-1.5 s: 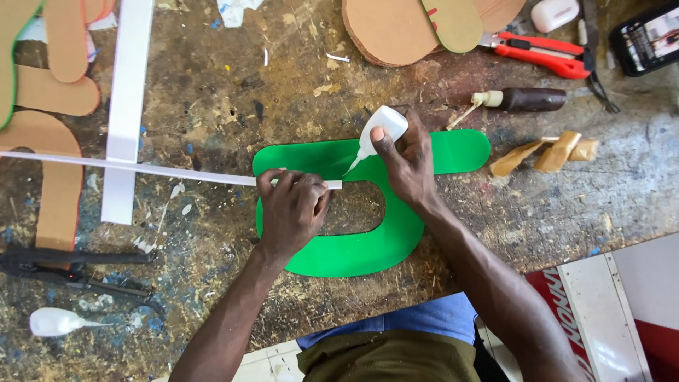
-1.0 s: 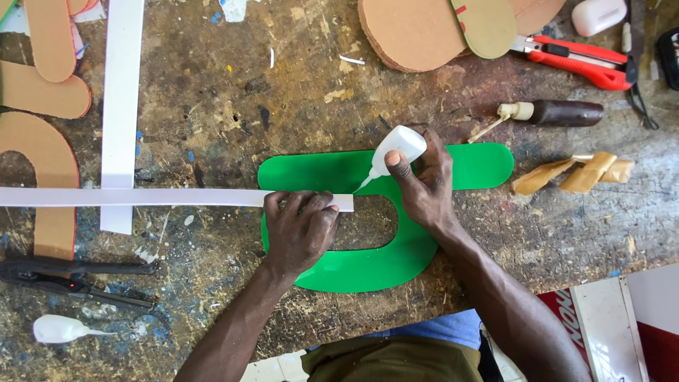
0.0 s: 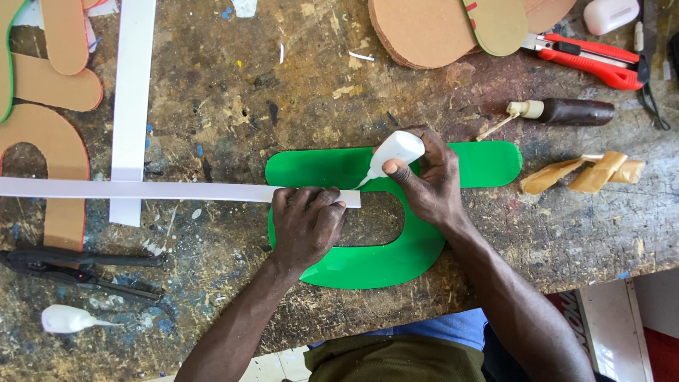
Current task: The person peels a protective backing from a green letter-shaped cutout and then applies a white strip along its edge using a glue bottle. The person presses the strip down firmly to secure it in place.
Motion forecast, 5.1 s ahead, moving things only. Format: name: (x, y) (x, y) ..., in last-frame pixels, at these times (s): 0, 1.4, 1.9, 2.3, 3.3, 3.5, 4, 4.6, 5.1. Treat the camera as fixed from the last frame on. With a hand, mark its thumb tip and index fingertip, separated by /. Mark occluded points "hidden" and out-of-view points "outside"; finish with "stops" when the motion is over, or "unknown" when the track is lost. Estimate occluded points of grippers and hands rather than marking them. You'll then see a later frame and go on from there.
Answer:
green letter cutout: (416, 223) (407, 220) (418, 219) (418, 232) (412, 243) (410, 246) (416, 253) (413, 258) (411, 260)
long white edging strip: (180, 191) (10, 245) outside (5, 250) outside (0, 245) (22, 247) (37, 248) (29, 249)
white glue bottle: (395, 154) (391, 142) (396, 111) stops
left hand: (344, 200)/(339, 212) (342, 204)/(336, 220) (344, 210)/(335, 230) (344, 206)/(337, 222) (337, 208)/(340, 209) (322, 203)/(335, 201) (325, 202)/(322, 210) (324, 204)/(314, 233) (323, 204)/(315, 228)
right hand: (388, 163)/(396, 141) (373, 159)/(385, 139) (393, 139)/(416, 99) (370, 199)/(376, 189) (356, 208)/(364, 204) (356, 205)/(366, 206) (356, 205)/(367, 206) (357, 202)/(362, 199) (359, 200)/(363, 201)

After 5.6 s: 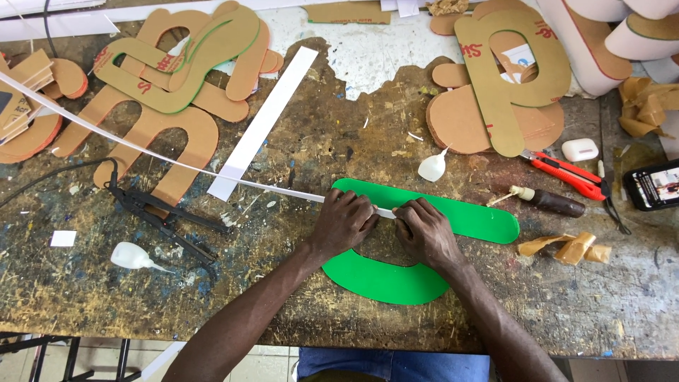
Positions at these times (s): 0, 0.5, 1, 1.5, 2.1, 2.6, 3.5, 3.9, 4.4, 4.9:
green letter cutout: (426, 272) (432, 268) (426, 271) (423, 284) (425, 282) (430, 248) (433, 261) (436, 261) (436, 249) (431, 231)
long white edging strip: (191, 168) (197, 170) (174, 172) (172, 166) (178, 164) (195, 154) (225, 138) (232, 141) (243, 144) (269, 149)
white glue bottle: (432, 167) (432, 167) (432, 167) (432, 167) (432, 167) (429, 168) (400, 211) (401, 211) (405, 184) (425, 185)
left hand: (375, 210)/(366, 222) (374, 212)/(367, 219) (373, 215)/(366, 221) (378, 225)/(371, 219) (375, 222)/(369, 221) (372, 220)/(366, 221) (369, 214)/(365, 207) (371, 212)/(369, 214) (371, 212)/(367, 213) (372, 218)/(369, 215)
right hand: (397, 217)/(398, 219) (402, 225)/(400, 209) (421, 212)/(415, 200) (423, 227)/(416, 223) (423, 230)/(421, 228) (417, 182)/(433, 156) (388, 224)/(391, 212) (387, 225)/(392, 212) (401, 193)/(395, 171) (423, 184)/(423, 181)

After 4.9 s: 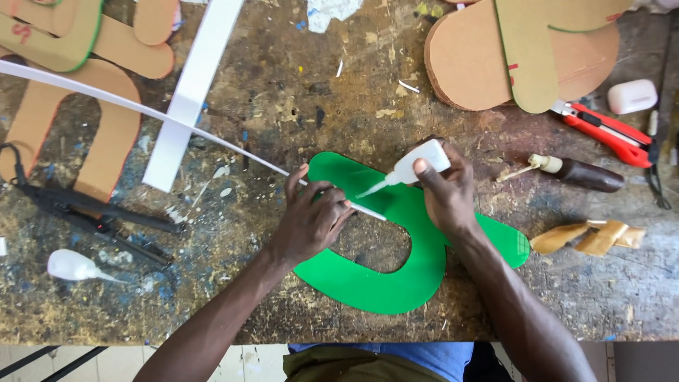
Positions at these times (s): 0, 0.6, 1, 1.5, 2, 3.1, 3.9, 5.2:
green letter cutout: (424, 226) (429, 237) (429, 231) (428, 231) (428, 229) (431, 239) (423, 284) (415, 287)
long white edging strip: (199, 132) (232, 137) (239, 139) (238, 142) (240, 143) (166, 137) (129, 163) (137, 126)
white glue bottle: (418, 163) (412, 179) (410, 177) (409, 179) (414, 178) (420, 144) stops
left hand: (351, 208)/(346, 208) (345, 208)/(347, 210) (347, 204)/(347, 209) (346, 204)/(349, 208) (345, 203)/(350, 209) (354, 208)/(345, 210) (356, 215)/(344, 214) (365, 212)/(358, 212)
right hand: (415, 164)/(416, 155) (400, 178)/(403, 172) (400, 179)/(402, 172) (396, 178)/(400, 172) (399, 174)/(403, 169) (412, 154)/(426, 131) (374, 228)/(376, 217) (375, 220)/(375, 207)

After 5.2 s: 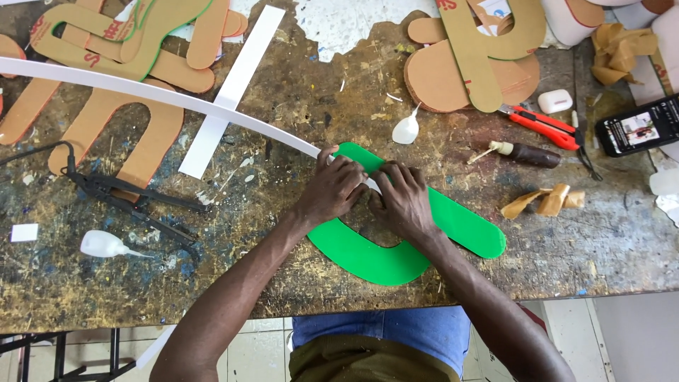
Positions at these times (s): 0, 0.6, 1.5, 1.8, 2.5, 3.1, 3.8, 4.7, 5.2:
green letter cutout: (412, 244) (412, 247) (401, 250) (400, 250) (402, 236) (408, 229) (404, 227) (407, 229) (408, 232)
long white edging strip: (199, 106) (205, 105) (200, 118) (202, 110) (217, 103) (236, 88) (245, 93) (241, 98) (222, 121)
left hand: (367, 185)/(362, 181) (350, 179)/(350, 163) (359, 178)/(352, 171) (362, 177)/(352, 175) (372, 180)/(358, 176) (383, 186)/(369, 179) (379, 181)/(367, 179) stops
right hand: (375, 193)/(375, 178) (375, 193)/(371, 175) (375, 193)/(375, 178) (373, 193)/(372, 178) (399, 198)/(383, 188) (397, 179)/(393, 191) (381, 182)/(389, 191) stops

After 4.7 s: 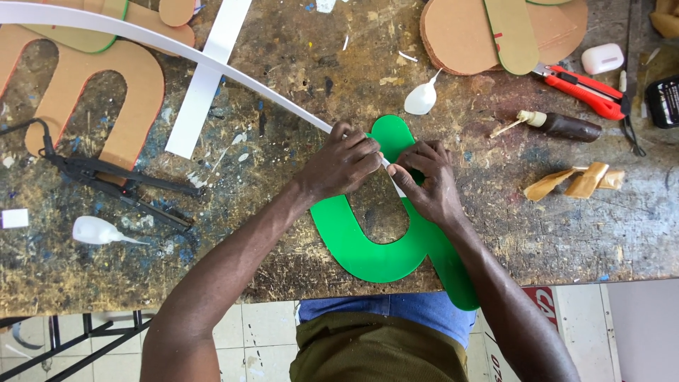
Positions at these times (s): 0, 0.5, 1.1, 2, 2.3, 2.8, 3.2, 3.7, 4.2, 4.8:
long white edging strip: (221, 68) (199, 98) (203, 95) (235, 80) (245, 80) (273, 84) (281, 86) (284, 88) (287, 89) (277, 87)
white glue bottle: (420, 99) (420, 99) (420, 99) (420, 99) (436, 101) (446, 123) (429, 133) (428, 132) (432, 134) (455, 103)
right hand: (388, 166)/(396, 173) (392, 165)/(398, 174) (392, 165)/(397, 174) (417, 125)/(461, 84) (434, 116)/(436, 90) (434, 130)/(445, 113) (421, 136)/(429, 122) (420, 134)/(429, 119) (421, 137)/(427, 123) (450, 104)/(462, 94)

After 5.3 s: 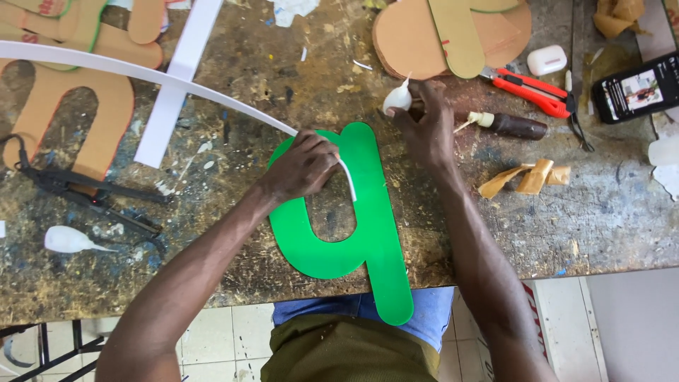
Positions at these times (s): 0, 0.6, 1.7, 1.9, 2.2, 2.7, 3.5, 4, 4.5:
green letter cutout: (373, 214) (372, 219) (361, 227) stops
long white edging strip: (195, 89) (141, 80) (149, 111) (149, 123) (149, 114) (156, 117) (164, 113) stops
left hand: (341, 163)/(334, 164) (338, 165)/(329, 167) (330, 159)/(318, 159) (330, 158)/(317, 159) (335, 162)/(318, 160) (334, 162)/(319, 162) (333, 160)/(322, 162) stops
right hand: (390, 111)/(405, 86) (340, 170)/(345, 163) (342, 164)/(351, 179) (343, 166)/(351, 180) (343, 166)/(351, 180) (344, 164)/(349, 163) (346, 165)/(346, 166) (352, 167)/(351, 173) (487, 135)/(493, 111)

